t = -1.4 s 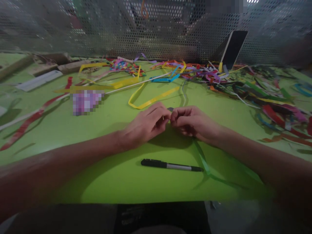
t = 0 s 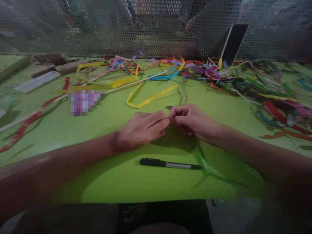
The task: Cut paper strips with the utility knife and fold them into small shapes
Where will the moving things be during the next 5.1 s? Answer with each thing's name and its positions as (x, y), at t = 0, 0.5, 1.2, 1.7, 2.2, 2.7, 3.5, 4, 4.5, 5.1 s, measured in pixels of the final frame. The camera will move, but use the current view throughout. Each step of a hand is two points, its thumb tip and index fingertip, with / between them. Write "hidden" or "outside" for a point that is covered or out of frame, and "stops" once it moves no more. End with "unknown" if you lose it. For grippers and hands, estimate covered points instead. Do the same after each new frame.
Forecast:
tiny yellow-green paper piece: hidden (167, 119) (169, 116) (167, 112) (167, 115) (168, 118) (168, 114) (164, 114) (167, 115) (163, 116)
left hand: (168, 123)/(169, 124) (164, 117)/(167, 122) (167, 117)/(168, 120) (167, 111)/(167, 113) (167, 116)/(170, 116) (168, 117)/(168, 119) (166, 113)/(166, 116) (163, 114)/(157, 123) (168, 118)/(163, 123) (160, 116)/(159, 120)
right hand: (170, 126)/(171, 124) (170, 120)/(169, 119) (165, 119)/(169, 120) (165, 115)/(170, 115) (162, 116)/(172, 117) (168, 119)/(171, 120) (171, 123)/(172, 121) (171, 118)/(174, 118) (163, 121)/(169, 120) (166, 116)/(169, 117)

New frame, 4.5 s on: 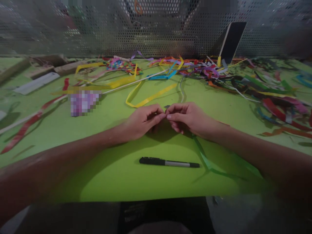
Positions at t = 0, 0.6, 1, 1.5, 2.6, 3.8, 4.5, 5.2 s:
utility knife with red handle: (167, 107) (167, 107) (167, 107) (205, 120) (213, 103) (202, 103) (191, 117) (176, 125)
tiny yellow-green paper piece: (166, 114) (162, 115) (160, 116) hidden hidden (172, 122) (165, 122) (168, 126)
left hand: (166, 116)/(162, 122) (159, 116)/(158, 119) (158, 117)/(155, 120) (161, 112)/(158, 113) (176, 119)/(168, 121) (170, 125)/(173, 121) (160, 124)/(162, 125) (167, 127)/(167, 127)
right hand: (161, 120)/(168, 119) (165, 115)/(168, 116) (190, 92)/(187, 93) (185, 118)/(193, 116) (198, 101)/(197, 97) (194, 105)/(193, 103) (196, 118)/(176, 118) (189, 123)/(183, 130)

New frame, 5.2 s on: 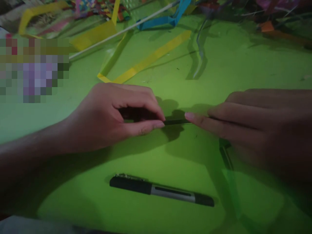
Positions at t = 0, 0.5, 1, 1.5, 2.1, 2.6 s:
utility knife with red handle: (181, 122) (179, 122) (175, 122) (173, 121) (178, 125) (219, 128)
left hand: (164, 124)/(164, 125) (165, 121)/(167, 129) (164, 121)/(163, 130) (163, 120)/(164, 128) (147, 114)/(167, 122) (145, 111)/(165, 120)
right hand: (210, 126)/(193, 126) (207, 130)/(186, 131) (216, 126)/(173, 118) (231, 120)/(180, 115) (223, 131)/(185, 121) (211, 128)/(205, 134)

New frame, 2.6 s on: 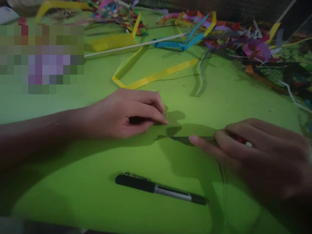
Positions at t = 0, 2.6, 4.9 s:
utility knife with red handle: (212, 140) (191, 139) hidden
tiny yellow-green paper piece: (170, 127) (173, 138) (172, 138)
left hand: (154, 118)/(170, 127) (157, 124)/(170, 136) (162, 125)/(172, 136)
right hand: (206, 139)/(200, 143) (222, 147)/(216, 151) unknown

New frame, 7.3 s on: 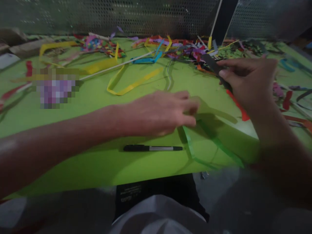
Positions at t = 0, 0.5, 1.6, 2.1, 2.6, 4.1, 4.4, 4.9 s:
utility knife with red handle: (225, 83) (236, 77) (167, 119) (166, 119) (165, 119) (160, 119) (160, 119) (163, 120)
green paper strip: (197, 130) (174, 58) (155, 64) stops
left hand: (182, 117)/(186, 123) (155, 63)/(159, 59) (153, 113)/(152, 118) (153, 113)/(152, 118) (153, 113)/(152, 118) (156, 117)/(155, 122) (155, 117)/(154, 124) (156, 117)/(156, 125)
right hand: (219, 73)/(216, 63) (232, 66)/(232, 45) (184, 116)/(167, 118) (182, 115)/(168, 117) (181, 115)/(164, 120) (174, 120)/(165, 118) (175, 120)/(168, 120) (179, 122)/(168, 117)

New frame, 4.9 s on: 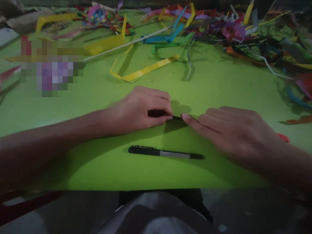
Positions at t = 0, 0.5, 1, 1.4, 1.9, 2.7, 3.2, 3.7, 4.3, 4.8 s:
utility knife with red handle: (178, 119) (184, 120) (191, 114) (186, 119) (184, 120) (194, 111) (179, 107) (206, 97) (209, 100) (220, 89)
tiny yellow-green paper piece: (173, 117) (172, 115) (172, 109) hidden hidden (168, 114) (165, 109) (169, 115) stops
left hand: (170, 114)/(168, 124) (170, 113)/(170, 118) (168, 107)/(170, 110) (172, 120)/(178, 115) (170, 118)/(168, 124) (163, 112)/(166, 115) (164, 108)/(162, 108) (167, 115)/(166, 117) (171, 118)/(170, 120) (167, 114)/(165, 119)
right hand: (203, 125)/(185, 116) (207, 121)/(192, 118) (213, 114)/(195, 111) (197, 120)/(204, 129) (195, 122)/(202, 132) (205, 112)/(207, 119) (195, 100)/(180, 103) (201, 100)/(181, 105) (197, 102)/(179, 105) (187, 109)/(169, 112)

